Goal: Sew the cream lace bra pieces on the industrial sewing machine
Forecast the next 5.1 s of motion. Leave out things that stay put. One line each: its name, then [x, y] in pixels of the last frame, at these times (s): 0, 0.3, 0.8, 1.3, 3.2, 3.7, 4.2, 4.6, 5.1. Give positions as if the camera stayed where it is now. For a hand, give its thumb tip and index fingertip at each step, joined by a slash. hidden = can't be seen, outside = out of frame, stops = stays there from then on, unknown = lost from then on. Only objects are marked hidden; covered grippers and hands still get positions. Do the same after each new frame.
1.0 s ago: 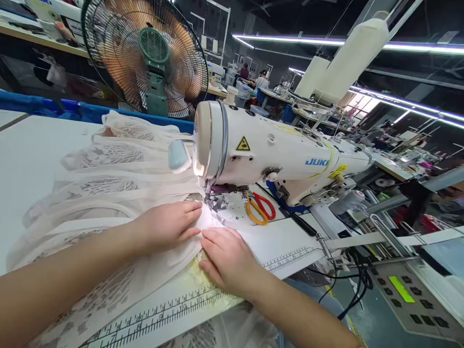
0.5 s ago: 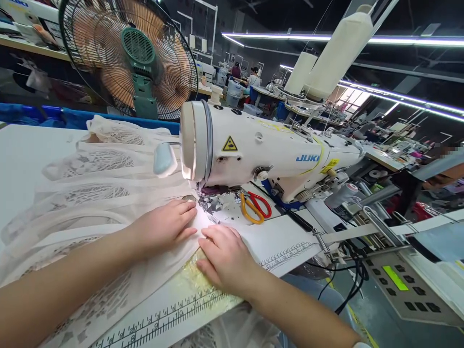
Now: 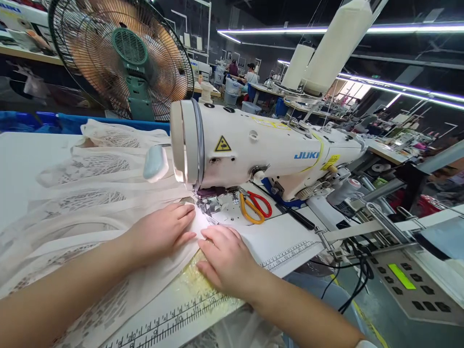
cream lace bra piece: [94, 246] [90, 247] [93, 230] [91, 228] [94, 194] stops
cream lace bra piece: hidden hidden hidden hidden outside [51, 316] [33, 327] [56, 307] [72, 279]
left hand: [196, 232]/[195, 217] [196, 230]/[194, 217] [195, 220]/[193, 213] [184, 239]/[201, 231] unknown
right hand: [196, 263]/[196, 246] [196, 262]/[196, 247] [193, 260]/[195, 234] [193, 259]/[197, 234] unknown

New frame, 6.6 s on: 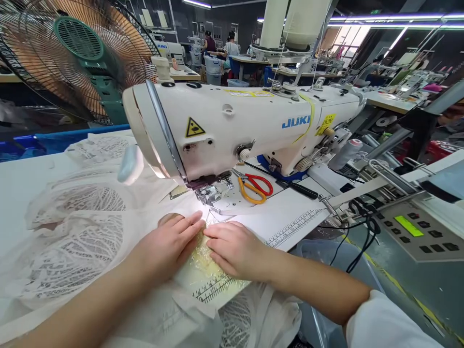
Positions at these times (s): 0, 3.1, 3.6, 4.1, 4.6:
cream lace bra piece: [91, 266] [118, 252] [108, 260] [110, 257] [108, 246]
left hand: [199, 238]/[205, 227] [183, 189]/[181, 195] [194, 230]/[197, 213] [195, 223]/[197, 211] [192, 220]/[194, 205]
right hand: [210, 256]/[207, 251] [184, 243]/[185, 227] [205, 255]/[201, 239] [207, 250]/[204, 236] [205, 249]/[203, 233]

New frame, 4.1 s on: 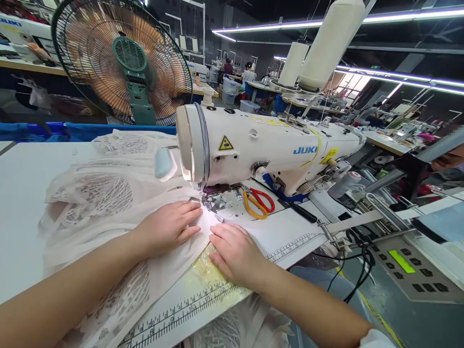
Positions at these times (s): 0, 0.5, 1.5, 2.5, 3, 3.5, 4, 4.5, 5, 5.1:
cream lace bra piece: [116, 246] [115, 236] [104, 223] [102, 214] [109, 171] stops
cream lace bra piece: hidden hidden hidden hidden outside outside outside outside [92, 300] [85, 285]
left hand: [200, 227]/[202, 215] [198, 223]/[200, 210] [185, 229]/[207, 222] [182, 220]/[184, 222] [130, 332]/[147, 288] outside outside unknown
right hand: [209, 255]/[207, 241] [206, 254]/[206, 238] [209, 254]/[207, 239] [220, 284]/[211, 273] [240, 339]/[233, 305] [236, 325]/[233, 305] [247, 346]/[267, 338] outside [204, 234]/[200, 235] [199, 226]/[196, 227]

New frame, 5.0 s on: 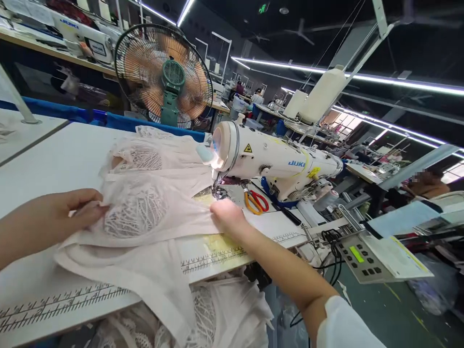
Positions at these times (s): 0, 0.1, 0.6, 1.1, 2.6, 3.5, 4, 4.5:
cream lace bra piece: [138, 237] [135, 226] [139, 222] [139, 220] [136, 215] [139, 211] [146, 207] [148, 202]
left hand: [105, 190]/[99, 207] [108, 182]/[105, 189] [214, 216]/[211, 213] [215, 211]/[212, 203] [215, 204]/[211, 203] [201, 216]/[209, 218] [212, 216]/[215, 218] [210, 210]/[214, 211]
right hand: [215, 214]/[211, 214] [211, 207]/[208, 208] [215, 231]/[211, 222] [218, 248]/[214, 232] [209, 250]/[210, 231] [210, 241]/[207, 228] [220, 231]/[215, 225] [220, 230]/[216, 225]

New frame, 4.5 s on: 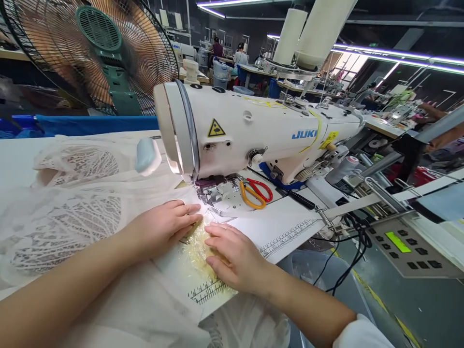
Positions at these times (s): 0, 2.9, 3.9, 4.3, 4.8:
cream lace bra piece: [76, 256] [92, 268] [97, 254] [99, 247] [112, 227]
left hand: [192, 226]/[202, 222] [189, 211]/[191, 207] [197, 219]/[197, 208] [197, 217]/[197, 208] [196, 211]/[194, 204]
right hand: [207, 259]/[202, 248] [182, 245]/[184, 225] [207, 255]/[206, 238] [207, 254]/[206, 237] [203, 253]/[205, 232]

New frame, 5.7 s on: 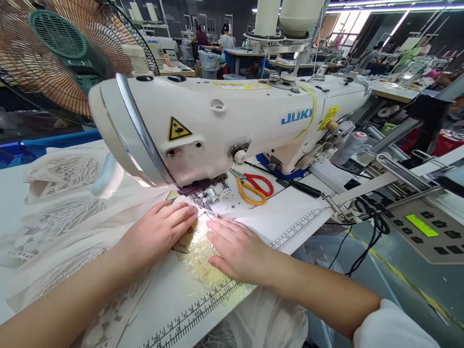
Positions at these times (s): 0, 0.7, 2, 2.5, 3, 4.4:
cream lace bra piece: [83, 253] [74, 258] [47, 208] stops
cream lace bra piece: hidden outside outside outside [99, 311] [79, 304]
left hand: [183, 230]/[198, 220] [118, 324]/[127, 310] unknown
right hand: [206, 263]/[207, 240] [263, 342]/[256, 319] unknown

